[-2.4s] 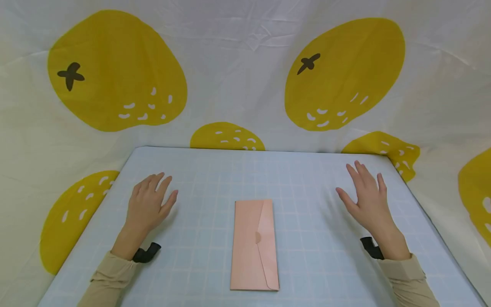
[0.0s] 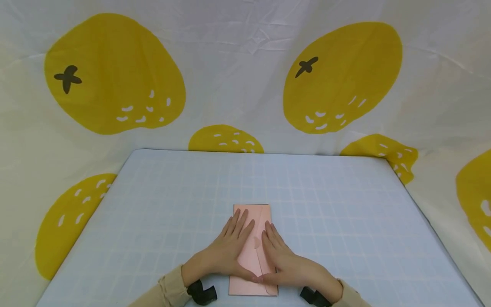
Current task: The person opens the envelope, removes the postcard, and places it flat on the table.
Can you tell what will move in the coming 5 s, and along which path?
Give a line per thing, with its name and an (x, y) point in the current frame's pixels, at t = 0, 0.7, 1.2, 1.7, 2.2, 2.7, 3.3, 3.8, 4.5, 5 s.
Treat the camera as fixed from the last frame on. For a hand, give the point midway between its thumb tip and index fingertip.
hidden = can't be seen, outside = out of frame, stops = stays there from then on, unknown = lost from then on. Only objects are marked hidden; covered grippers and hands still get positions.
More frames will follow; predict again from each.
right hand: (259, 256) (260, 258) (261, 258) (263, 258) (277, 242) (284, 242) (281, 250) (277, 251) unknown

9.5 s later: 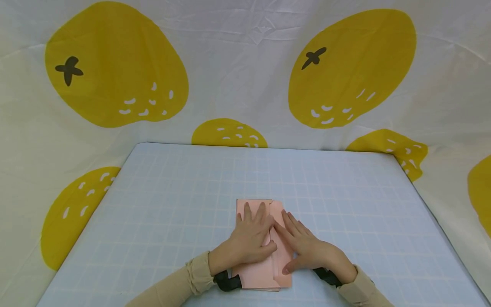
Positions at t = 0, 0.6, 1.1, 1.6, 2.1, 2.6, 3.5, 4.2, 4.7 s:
right hand: (277, 247) (277, 249) (274, 239) (272, 243) (272, 244) (267, 242) (271, 250) (275, 240) (282, 223)

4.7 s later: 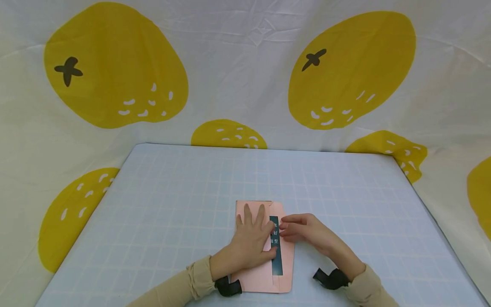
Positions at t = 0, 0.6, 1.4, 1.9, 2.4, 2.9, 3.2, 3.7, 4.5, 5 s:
dark green postcard with white text: (275, 246) (275, 245) (275, 245) (277, 245) (279, 242) (279, 241) (280, 241) (286, 242) (293, 241) (301, 240)
right hand: (282, 224) (280, 230) (278, 239) (284, 238) (291, 237) (291, 240) (294, 240) (302, 241) (309, 239) (316, 238)

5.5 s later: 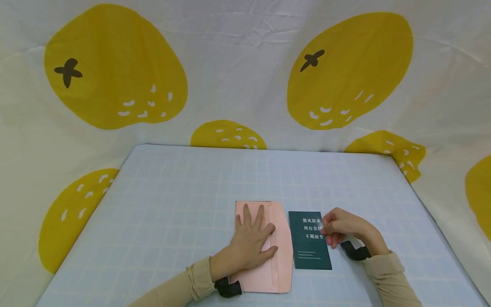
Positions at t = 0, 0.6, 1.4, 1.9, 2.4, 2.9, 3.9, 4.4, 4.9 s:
pink envelope: (256, 246) (256, 245) (256, 245) (256, 245) (257, 246) (262, 244) (289, 236) (303, 229) (314, 216)
dark green postcard with white text: (309, 240) (316, 240) (316, 239) (316, 240) (316, 240) (319, 239) (346, 231) (359, 224) (370, 215)
right hand: (326, 237) (332, 237) (327, 224) (308, 241) (298, 255) (302, 251) (333, 239) (350, 225) (361, 213)

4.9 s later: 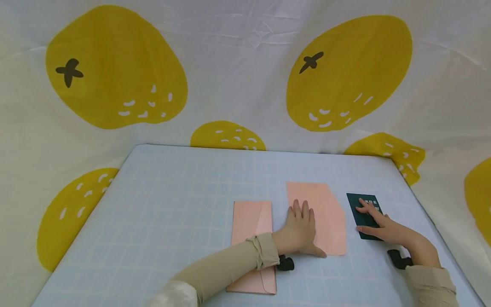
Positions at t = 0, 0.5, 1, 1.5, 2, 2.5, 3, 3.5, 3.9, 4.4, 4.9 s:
pink envelope: (312, 217) (321, 205) (321, 205) (322, 205) (328, 197) (333, 191) (338, 187) (339, 187) (340, 186) stops
dark green postcard with white text: (368, 217) (374, 201) (374, 200) (377, 195) (379, 190) (381, 183) (383, 181) stops
left hand: (320, 235) (328, 222) (325, 239) (328, 246) (336, 235) (341, 225) (343, 220) (344, 219) unknown
right hand: (359, 215) (363, 201) (365, 219) unknown

